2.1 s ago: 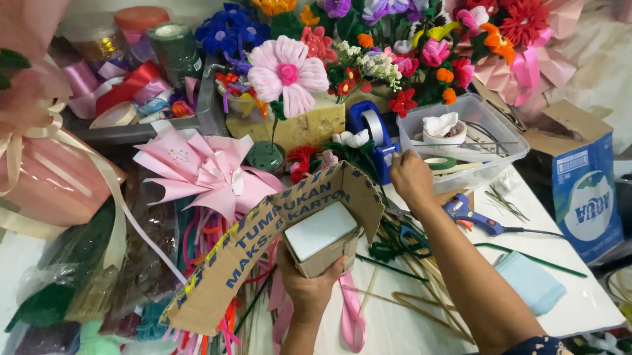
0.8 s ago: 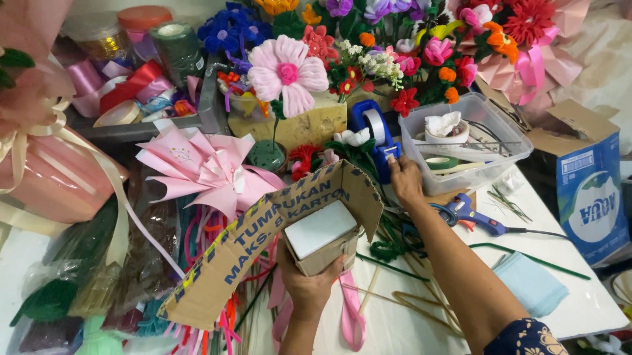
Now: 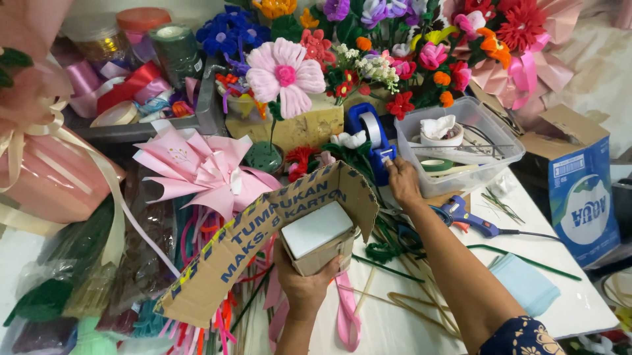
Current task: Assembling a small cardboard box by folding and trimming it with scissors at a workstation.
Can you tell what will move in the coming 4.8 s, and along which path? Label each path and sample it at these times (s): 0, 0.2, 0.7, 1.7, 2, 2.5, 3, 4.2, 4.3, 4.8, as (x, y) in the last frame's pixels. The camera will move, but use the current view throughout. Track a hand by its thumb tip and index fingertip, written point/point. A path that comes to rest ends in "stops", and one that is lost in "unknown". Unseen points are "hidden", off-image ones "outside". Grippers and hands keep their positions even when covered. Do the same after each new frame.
small cardboard box with printed flap and white foam insert: (314, 241) (314, 241) (314, 240) (314, 241) (303, 237) (321, 250) stops
strip of clear tape: hidden hidden hidden (385, 171) (390, 195) hidden hidden hidden hidden hidden
left hand: (340, 257)/(285, 233) (339, 257)/(283, 234) (339, 257)/(283, 232) (341, 256)/(286, 230) (336, 253)/(266, 231) (316, 287)/(299, 237) (350, 282)/(286, 240) (345, 286)/(322, 245) (343, 286)/(341, 248) (370, 327)/(342, 252)
right hand: (388, 160)/(390, 171) (390, 160)/(390, 169) (387, 160)/(385, 167) (382, 171)/(389, 176) (396, 195)/(399, 191) (368, 230)/(354, 198) (361, 228)/(363, 195) (358, 253)/(370, 219) (359, 252)/(371, 218) (357, 258)/(366, 224)

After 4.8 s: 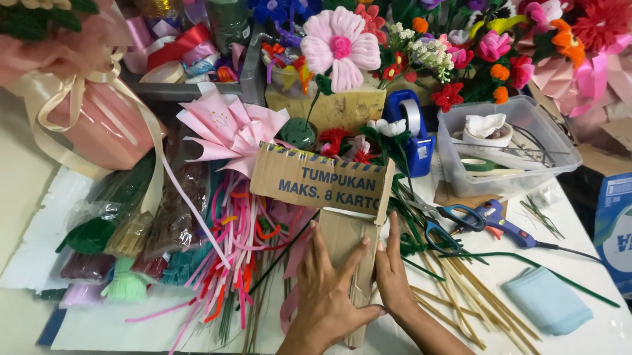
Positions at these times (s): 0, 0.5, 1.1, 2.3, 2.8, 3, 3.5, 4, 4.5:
small cardboard box with printed flap and white foam insert: (346, 237) (347, 241) (345, 247) (343, 249) (342, 247) (342, 247) (344, 247) (349, 250) (349, 251)
strip of clear tape: hidden hidden (365, 269) (360, 277) (359, 275) (358, 274) (368, 264) (359, 284) (361, 279)
left hand: (384, 314)/(367, 237) (361, 313)/(365, 253) (355, 317)/(353, 264) (349, 326)/(352, 272) (353, 321)/(352, 254) (352, 323)/(351, 251) (356, 326)/(346, 252) (349, 335)/(345, 256) (352, 331)/(343, 255)
right hand: (381, 245)/(394, 213) (414, 241)/(411, 214) (368, 272)/(366, 272) (364, 276)/(359, 278) (366, 272)/(351, 268) (364, 273)/(349, 264) (368, 263)/(365, 265) (359, 283)/(366, 285) (358, 279)/(374, 306)

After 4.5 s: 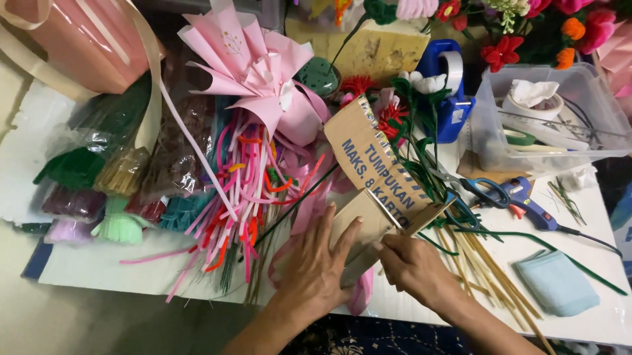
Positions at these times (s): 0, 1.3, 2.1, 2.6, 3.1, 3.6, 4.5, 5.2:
small cardboard box with printed flap and white foam insert: (366, 215) (365, 217) (368, 217) (373, 223) (380, 215) (386, 206) (366, 204) (352, 191)
left hand: (358, 294)/(359, 218) (357, 292)/(354, 234) (363, 286)/(358, 232) (371, 300)/(364, 239) (385, 279)/(365, 235) (402, 266)/(379, 220) (381, 248)/(329, 188) (373, 229)/(311, 181)
right hand: (374, 245)/(388, 274) (370, 252)/(377, 266) (378, 259)/(397, 272) (397, 271)/(383, 261) (390, 257)/(386, 221) (399, 240)/(393, 204) (414, 227)/(418, 185) (428, 223)/(407, 179)

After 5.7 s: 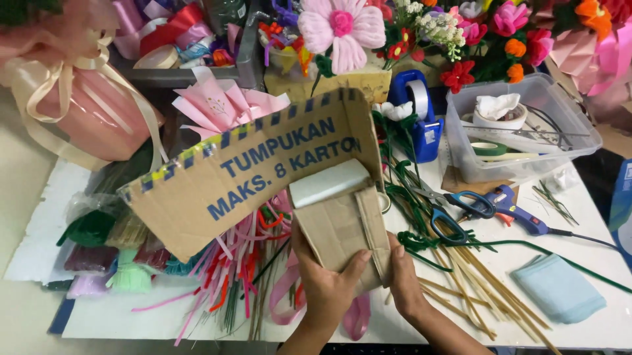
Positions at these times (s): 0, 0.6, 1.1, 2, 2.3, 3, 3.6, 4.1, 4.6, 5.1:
small cardboard box with printed flap and white foam insert: (334, 212) (357, 227) (348, 234) (338, 239) (324, 235) (322, 238) (319, 237) (336, 243) (344, 247) (342, 251)
blue and black scissors: (443, 203) (443, 203) (443, 203) (443, 203) (444, 199) (450, 192) (486, 245) (418, 267) (416, 262) (421, 267)
left hand: (367, 254)/(296, 218) (358, 254)/(321, 199) (361, 267)/(308, 224) (362, 281)/(295, 219) (346, 277)/(286, 222) (345, 282)/(278, 226) (344, 277)/(271, 226) (352, 280)/(292, 239) (360, 286)/(299, 241) (359, 302)/(293, 237)
right hand: (400, 246)/(368, 238) (382, 242)/(377, 207) (372, 256)/(368, 223) (411, 240)/(394, 204) (449, 224)/(465, 210) (464, 212)/(477, 193) (496, 269)/(493, 244) (431, 286)/(411, 289) (423, 283)/(421, 290) (428, 288)/(441, 300)

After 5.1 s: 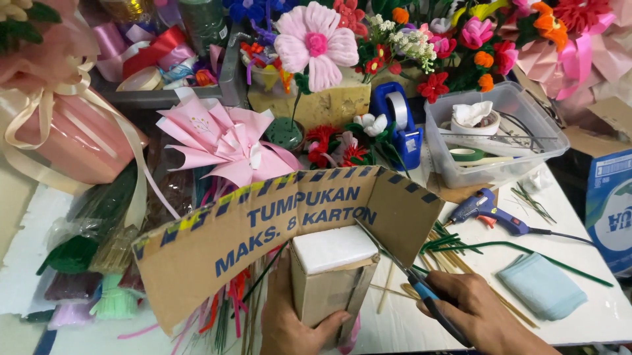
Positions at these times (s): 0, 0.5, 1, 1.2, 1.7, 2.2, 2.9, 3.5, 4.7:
small cardboard box with printed flap and white foam insert: (331, 263) (338, 267) (340, 273) (342, 274) (342, 277) (348, 282) (343, 283) (330, 261) (342, 266)
blue and black scissors: (409, 275) (418, 286) (416, 292) (417, 292) (416, 294) (423, 299) (414, 289) (451, 272) (395, 259)
left hand: (350, 314)/(280, 252) (351, 320)/(292, 251) (346, 326)/(291, 252) (352, 332)/(295, 252) (351, 336)/(296, 256) (353, 341)/(309, 254) (343, 334)/(307, 251) (339, 299)/(293, 234) (317, 274)/(313, 236)
right hand: (417, 296)/(430, 307) (409, 308)/(429, 307) (412, 311)/(436, 314) (411, 311)/(413, 281) (409, 308)/(432, 316) (414, 315)/(415, 287) (412, 312)/(420, 297) (447, 293)/(453, 301) (397, 273)/(400, 274)

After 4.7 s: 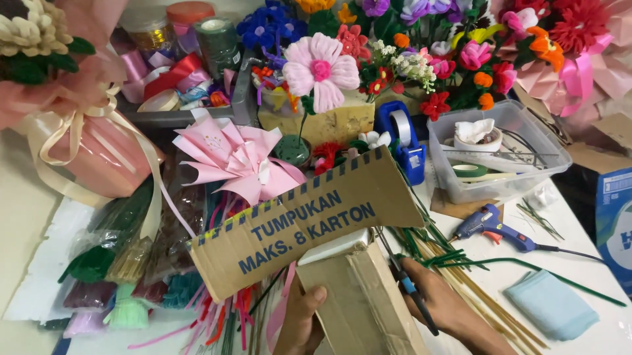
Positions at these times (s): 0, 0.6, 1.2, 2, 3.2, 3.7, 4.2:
small cardboard box with printed flap and white foam insert: (348, 279) (348, 282) (350, 286) (358, 291) (352, 286) (348, 282) (372, 245)
blue and black scissors: (400, 273) (391, 267) (391, 268) (395, 270) (398, 242) (409, 260) (448, 260)
small cardboard offcut: hidden hidden hidden hidden (390, 217) (430, 245) (430, 245)
left hand: (323, 286)/(319, 249) (317, 289)/(322, 257) (325, 290)/(325, 263) (335, 290)/(336, 266) (332, 285)/(325, 253) (336, 279)/(312, 243) (278, 309)/(276, 269)
right hand: (402, 288)/(406, 289) (383, 277)/(399, 284) (382, 271)/(397, 284) (375, 270)/(374, 276) (387, 253)/(396, 279) (393, 277)/(400, 280) (414, 261)/(405, 231)

